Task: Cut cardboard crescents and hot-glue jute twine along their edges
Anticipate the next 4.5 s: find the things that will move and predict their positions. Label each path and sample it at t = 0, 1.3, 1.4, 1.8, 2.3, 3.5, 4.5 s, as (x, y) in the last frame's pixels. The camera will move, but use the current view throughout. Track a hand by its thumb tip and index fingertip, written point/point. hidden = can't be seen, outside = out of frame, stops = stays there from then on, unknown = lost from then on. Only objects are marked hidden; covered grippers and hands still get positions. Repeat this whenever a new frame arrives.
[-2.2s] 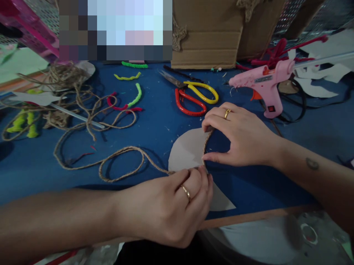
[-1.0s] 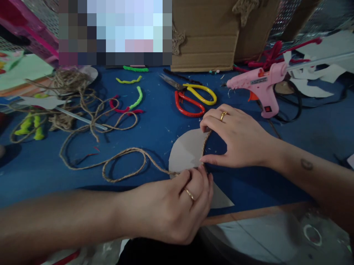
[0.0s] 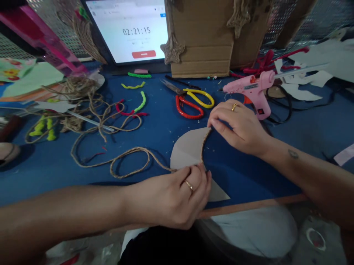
cardboard crescent: (188, 155) (189, 162) (188, 162) (177, 165) (177, 161) (185, 151) (182, 152)
red and yellow handled scissors: (188, 98) (188, 98) (188, 98) (186, 102) (176, 94) stops
jute twine strand: (141, 153) (128, 170) (130, 169) (128, 161) (129, 155) (77, 176) (93, 168)
left hand: (202, 199)/(213, 180) (202, 225)/(212, 208) (201, 221)/(210, 204) (194, 236)/(196, 195) (187, 221)/(195, 189) (179, 161)/(182, 148) (180, 134)/(182, 135)
right hand: (212, 124)/(210, 128) (205, 130)/(199, 132) (202, 128)/(197, 131) (192, 114)/(195, 105) (184, 97)/(185, 91) (196, 127)/(194, 128) (197, 121)/(195, 123)

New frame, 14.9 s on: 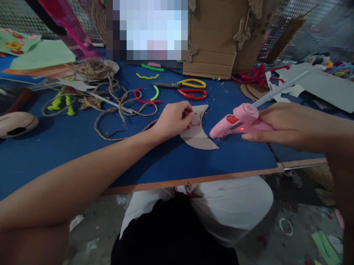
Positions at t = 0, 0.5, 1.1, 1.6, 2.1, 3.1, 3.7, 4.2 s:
cardboard crescent: (194, 133) (194, 133) (193, 133) (193, 132) (187, 142) (187, 134) stops
pink hot glue gun: hidden (275, 82) (245, 93) stops
jute twine strand: (124, 138) (123, 138) (123, 137) (123, 137) (114, 138) (152, 134) stops
left hand: (192, 115)/(193, 117) (192, 115)/(193, 118) (192, 116)/(192, 118) (192, 116)/(193, 118) (191, 125)/(191, 126) (190, 161)/(198, 153) (189, 163)/(196, 157) (188, 162)/(195, 156)

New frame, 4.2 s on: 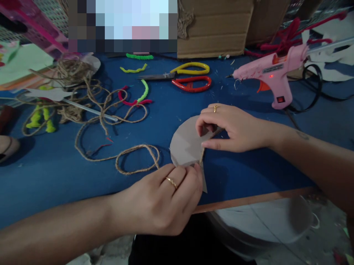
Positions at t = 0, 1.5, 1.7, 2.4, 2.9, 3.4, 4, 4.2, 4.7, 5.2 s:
left hand: (191, 186)/(201, 175) (196, 190)/(206, 173) (196, 191)/(205, 175) (201, 193)/(206, 177) stops
right hand: (203, 141)/(203, 137) (199, 157)/(202, 137) (199, 157)/(202, 137) (199, 157)/(202, 137) (199, 164)/(202, 138) (198, 168)/(202, 138) (199, 169)/(202, 137) (199, 169)/(202, 138) (203, 143)/(202, 137) (199, 153)/(201, 137)

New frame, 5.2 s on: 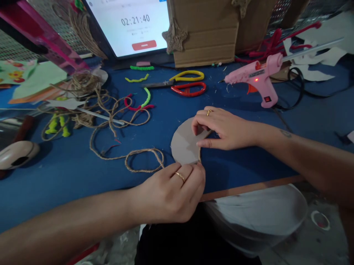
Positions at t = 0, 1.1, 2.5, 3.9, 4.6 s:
cardboard crescent: (185, 144) (185, 143) (184, 120) (187, 117) (190, 120)
pink hot glue gun: (257, 77) (257, 77) (257, 77) (278, 76) (263, 135)
jute twine strand: (144, 154) (143, 154) (95, 164) (96, 165) (112, 164)
left hand: (199, 183)/(205, 170) (196, 179)/(202, 170) (172, 144)/(179, 140) (183, 133)/(184, 132) (189, 135)/(185, 134)
right hand: (197, 149)/(198, 135) (198, 147)/(199, 136) (204, 118)/(204, 109) (269, 102)/(271, 102) (255, 147)/(252, 142)

